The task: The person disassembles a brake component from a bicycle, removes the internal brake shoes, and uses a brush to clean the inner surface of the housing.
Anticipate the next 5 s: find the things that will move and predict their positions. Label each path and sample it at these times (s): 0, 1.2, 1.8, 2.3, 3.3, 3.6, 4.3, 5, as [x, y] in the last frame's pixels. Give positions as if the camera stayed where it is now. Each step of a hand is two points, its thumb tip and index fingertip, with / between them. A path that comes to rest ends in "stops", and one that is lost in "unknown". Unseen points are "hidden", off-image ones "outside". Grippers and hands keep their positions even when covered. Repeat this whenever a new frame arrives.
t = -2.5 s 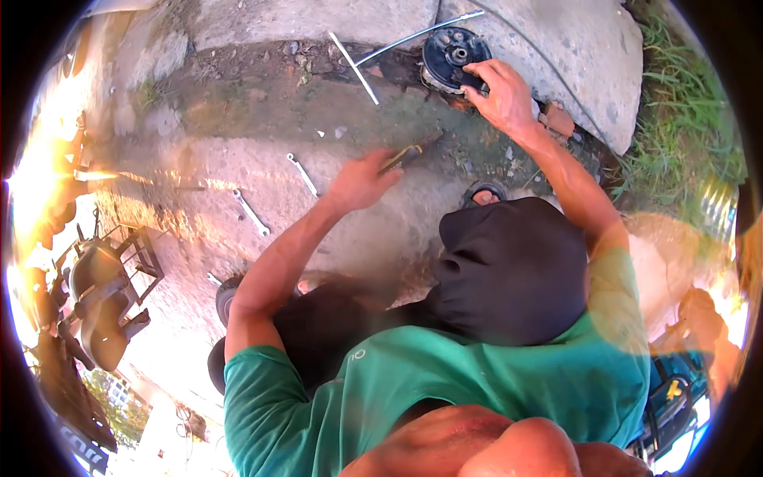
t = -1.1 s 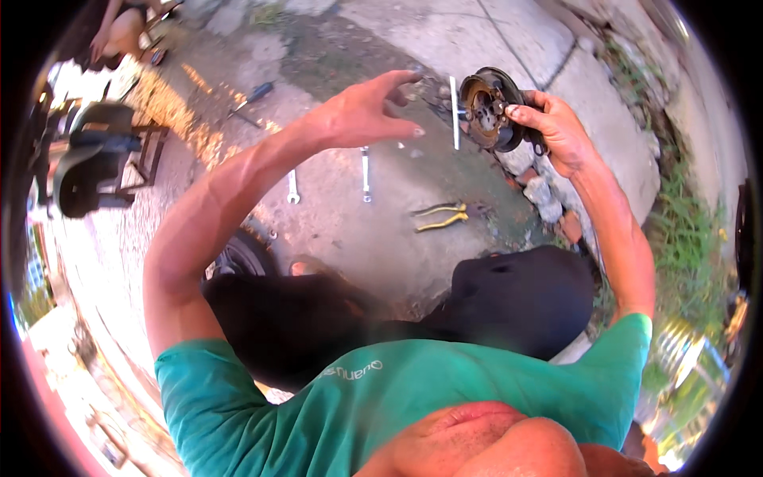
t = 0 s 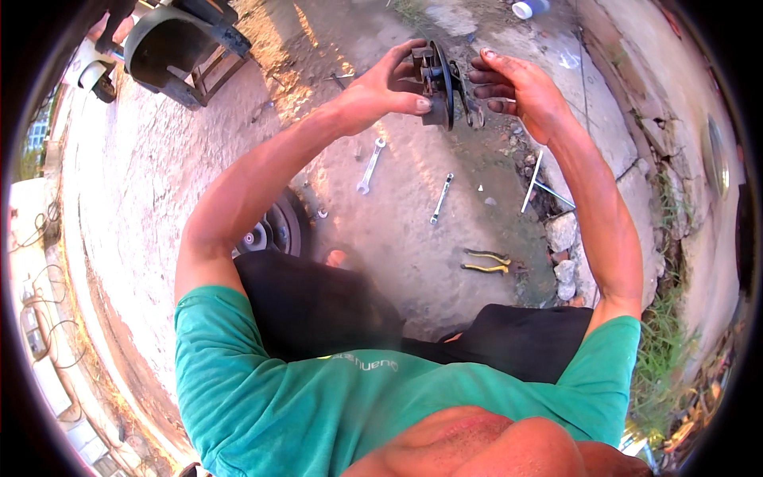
black round drum brake plate: [441, 85] [436, 89] [321, 123] [342, 148] [356, 145] [367, 136] [410, 133] [404, 137]
left hand: [426, 107]/[423, 47] [411, 79]/[435, 50] [273, 119]/[302, 72] [310, 144]/[327, 113] [323, 147]/[355, 115] [344, 148]/[364, 95] [393, 158]/[407, 85] [383, 168]/[405, 90]
right hand: [487, 52]/[473, 64] [460, 97]/[450, 94] [415, 108]/[409, 110] [367, 124]/[353, 146] [392, 251]/[392, 248] [397, 231]/[394, 229] [445, 129]/[433, 116] [442, 134]/[430, 125]

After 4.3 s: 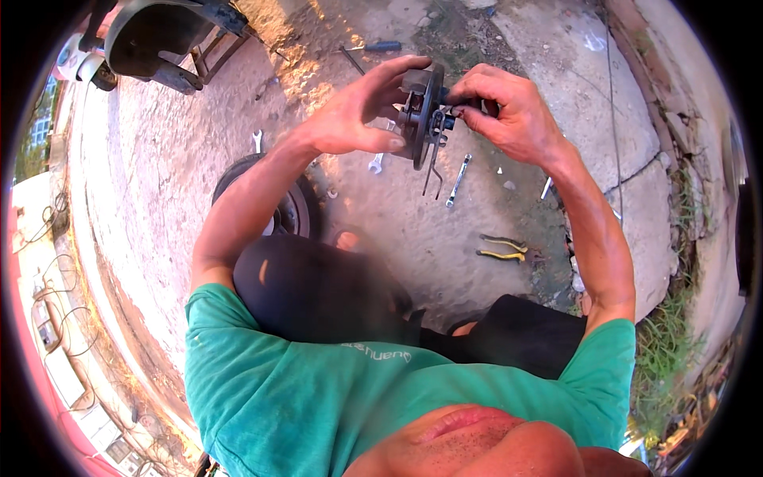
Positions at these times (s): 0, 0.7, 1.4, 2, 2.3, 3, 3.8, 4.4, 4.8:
black round drum brake plate: [426, 116] [420, 120] [419, 126] [428, 112] [429, 114] [426, 122] [430, 127] [414, 100] [426, 84]
small metal bolt: hidden hidden [436, 95] [432, 83] [432, 79] [427, 90] hidden hidden hidden
left hand: [407, 145]/[422, 61] [395, 156]/[420, 66] [364, 83]/[427, 83] [370, 77]/[436, 87] [375, 79]/[436, 92] [373, 85]/[437, 102] [383, 89]/[445, 106] [384, 97]/[406, 52] [398, 106]/[392, 32]
right hand: [466, 112]/[452, 97] [462, 117]/[449, 108] [469, 110]/[448, 94] [450, 91]/[449, 83] [451, 89]/[450, 81] [447, 98]/[442, 84] [448, 96]/[453, 88] [430, 93]/[435, 74] [436, 85]/[438, 72]

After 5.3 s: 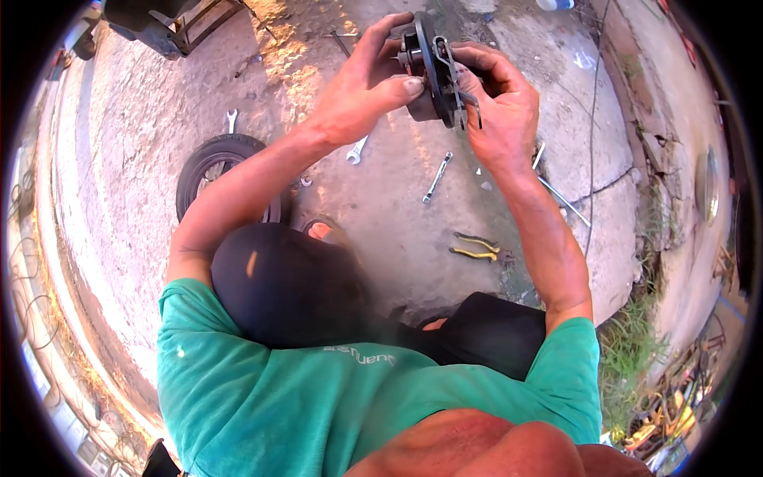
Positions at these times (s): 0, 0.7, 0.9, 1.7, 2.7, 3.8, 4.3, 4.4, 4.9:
black round drum brake plate: [432, 72] [412, 83] [413, 83] [399, 89] [413, 105] [462, 123] [458, 118] [456, 117] [452, 111]
small metal bolt: hidden [421, 67] [421, 63] [407, 77] [484, 95] [484, 103] [475, 89] [472, 88] [462, 91]
left hand: [414, 86]/[404, 19] [373, 54]/[417, 60] [375, 52]/[424, 58] [371, 54]/[417, 62] [370, 64]/[425, 73] [452, 70]/[491, 106] [446, 62]/[484, 100] stops
right hand: [449, 63]/[447, 52] [421, 78]/[431, 73] [424, 76]/[432, 69] [406, 89]/[421, 84] [498, 108]/[489, 91] [501, 98]/[504, 94] [489, 93]/[486, 89] [487, 93]/[484, 89] [474, 96]/[478, 93]

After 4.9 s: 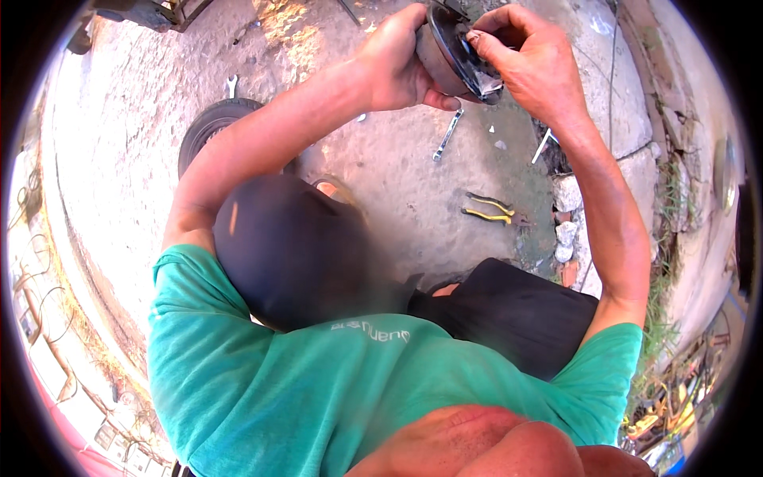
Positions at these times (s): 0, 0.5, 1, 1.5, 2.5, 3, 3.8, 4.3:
black round drum brake plate: [457, 54] [439, 62] [447, 92] [443, 94] [441, 88] [430, 85] [422, 80] [465, 77]
small metal bolt: [466, 32] [509, 18] [486, 55] [472, 56] hidden hidden hidden hidden
left hand: [445, 5]/[485, 40] [417, 20]/[445, 32] [441, 60]/[470, 50] [433, 43]/[453, 66] [428, 27]/[461, 65] [416, 43]/[446, 63] [410, 26]/[430, 71] unknown
right hand: [480, 37]/[484, 34] [523, 27]/[511, 15] [504, 50]/[496, 36] [479, 47]/[473, 34] [481, 67]/[467, 32] [454, 66]/[446, 37] [457, 58]/[443, 51] [481, 62]/[450, 50]

